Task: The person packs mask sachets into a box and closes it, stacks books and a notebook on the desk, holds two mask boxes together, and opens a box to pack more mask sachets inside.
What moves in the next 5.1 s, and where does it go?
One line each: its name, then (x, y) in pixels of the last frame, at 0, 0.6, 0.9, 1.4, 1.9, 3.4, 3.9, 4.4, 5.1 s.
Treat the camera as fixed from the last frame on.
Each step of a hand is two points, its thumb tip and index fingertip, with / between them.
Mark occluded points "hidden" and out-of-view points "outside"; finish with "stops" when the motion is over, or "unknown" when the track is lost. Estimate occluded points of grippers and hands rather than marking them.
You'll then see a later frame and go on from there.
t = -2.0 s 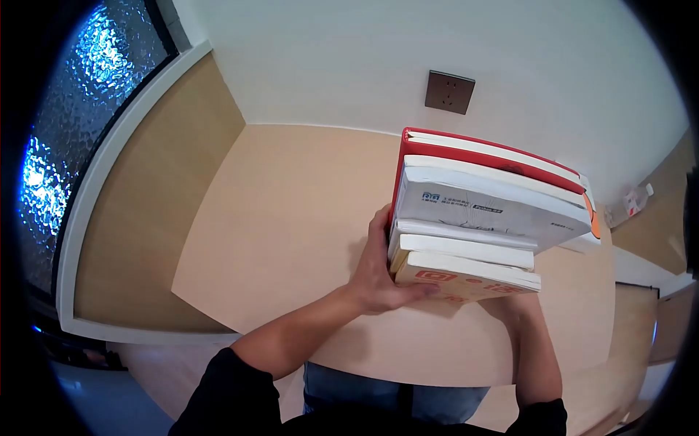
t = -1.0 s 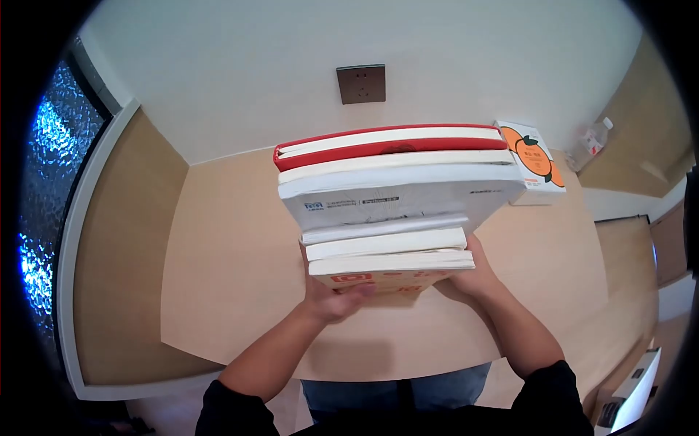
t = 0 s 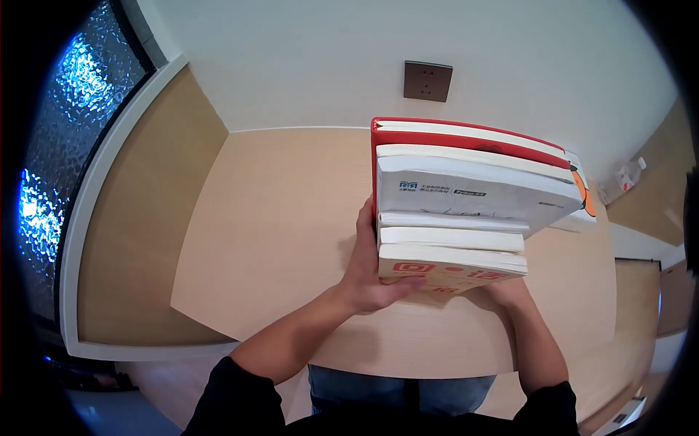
stack of books with a red notebook: (463, 207) (464, 208) (467, 208) (473, 204) (468, 202) (463, 204) (443, 212) (445, 213) (454, 206)
left hand: (419, 284)/(384, 202) (420, 285)/(384, 204) (422, 285)/(381, 202) (425, 285)/(383, 198) (422, 282)/(376, 195) (415, 284)/(375, 199) (398, 284)/(372, 218) stops
right hand: (462, 271)/(474, 237) (476, 258)/(476, 242) (476, 258)/(475, 244) (477, 264)/(480, 245) (493, 243)/(480, 237) (477, 256)/(475, 243) (464, 264)/(468, 234) (457, 263)/(467, 232) (447, 296)/(459, 245)

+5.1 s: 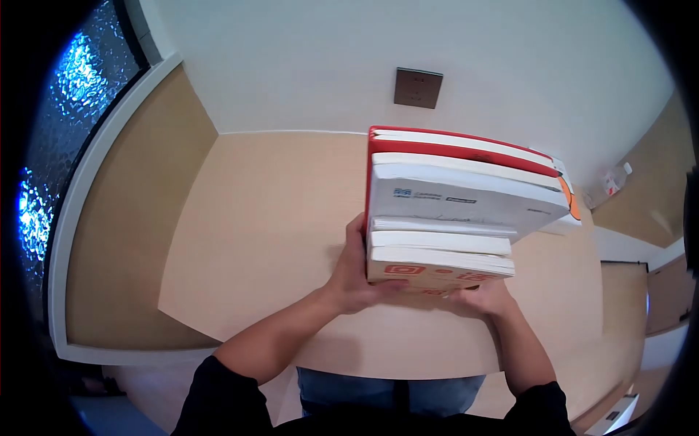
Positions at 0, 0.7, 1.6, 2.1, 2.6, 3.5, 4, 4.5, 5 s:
stack of books with a red notebook: (453, 213) (416, 226) (409, 238) stops
left hand: (404, 288)/(376, 219) (391, 237)/(373, 225) (366, 273)/(364, 215) (388, 311)/(381, 230) (391, 315)/(381, 228) (393, 316)/(379, 229) (398, 315)/(361, 220) (394, 310)/(362, 218) (393, 309)/(363, 219)
right hand: (446, 298)/(455, 249) (452, 263)/(454, 237) (461, 277)/(480, 223) (420, 310)/(448, 234) (417, 311)/(445, 236) stops

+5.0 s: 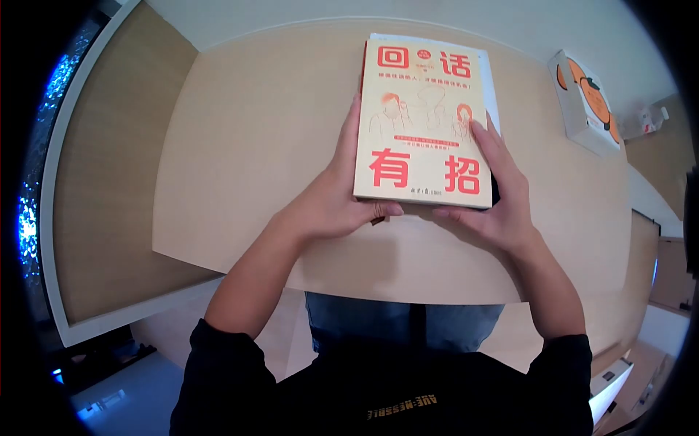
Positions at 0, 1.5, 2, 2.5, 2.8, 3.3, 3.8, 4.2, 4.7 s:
left hand: (404, 216)/(359, 97) (395, 211)/(362, 100) (400, 205)/(377, 115) (400, 207)/(371, 102) (402, 213)/(370, 99) (406, 212)/(367, 105) (404, 207)/(374, 97) stops
right hand: (436, 213)/(468, 122) (445, 216)/(493, 133) (447, 214)/(495, 137) (452, 211)/(492, 140) (451, 212)/(491, 140) (449, 215)/(493, 142) (593, 332)/(578, 257) unknown

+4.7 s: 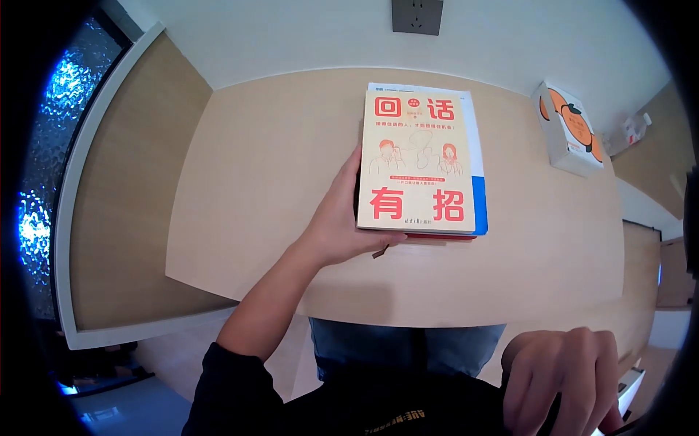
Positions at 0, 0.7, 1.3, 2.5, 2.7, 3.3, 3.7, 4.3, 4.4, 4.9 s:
stack of books with a red notebook: (418, 159) (414, 155) (416, 157) (363, 151) (424, 175) (403, 158) (400, 159) (378, 149) (365, 145) (375, 142)
left hand: (401, 237)/(377, 147) (404, 247)/(345, 146) (489, 300)/(501, 292) (524, 189)/(522, 172) (469, 222)/(420, 257) (422, 185)/(344, 221) (379, 221)/(338, 227) (344, 212)/(309, 220) (327, 211)/(301, 215) (348, 205)/(314, 201)
right hand: (611, 433)/outside (475, 169)/(468, 143) (470, 168)/(458, 142) (410, 123)/(413, 93) (472, 148)/(473, 110) (553, 181)/(556, 154) (561, 207)/(562, 184) (576, 233)/(573, 221) (574, 231)/(570, 219) (574, 234)/(571, 225)

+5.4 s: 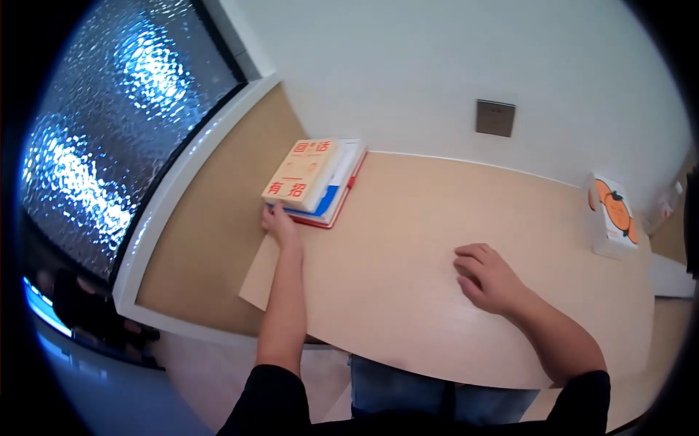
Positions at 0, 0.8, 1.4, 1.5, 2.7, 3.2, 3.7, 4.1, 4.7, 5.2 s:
left hand: (276, 200)/(268, 203) (273, 202)/(268, 202) (275, 199)/(269, 202) (279, 199)/(271, 202) (263, 204)/(272, 204) (268, 202)/(271, 207) (279, 202)/(254, 203) (275, 198)/(262, 203) (466, 257)/(467, 223) (607, 231)/(593, 220)

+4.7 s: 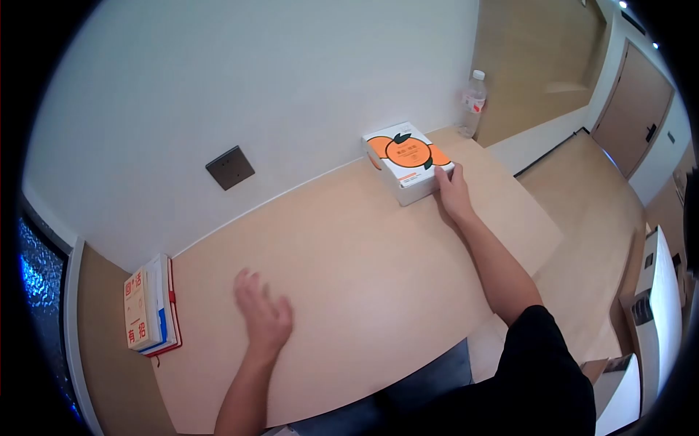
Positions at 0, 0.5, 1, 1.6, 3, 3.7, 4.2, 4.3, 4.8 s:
pair of white mask boxes with orange fruit print: (407, 160) (406, 163) (361, 181) (222, 223) (222, 192) (222, 201) (229, 187) (219, 189) (283, 123)
left hand: (281, 300)/(257, 276) (399, 180)/(382, 178) (324, 172)/(327, 174) (93, 324)/(119, 178) (139, 239)/(144, 193) (152, 248)/(130, 210) (144, 213)/(163, 184) (129, 228)/(147, 190) (140, 211)/(152, 167)
right hand: (437, 166)/(446, 162) (428, 182)/(442, 169) (376, 222)/(383, 177) (252, 307)/(252, 119) (254, 189)/(254, 125) (258, 193)/(256, 127) (226, 195)/(240, 114) (216, 239)/(218, 114) (284, 161)/(309, 75)

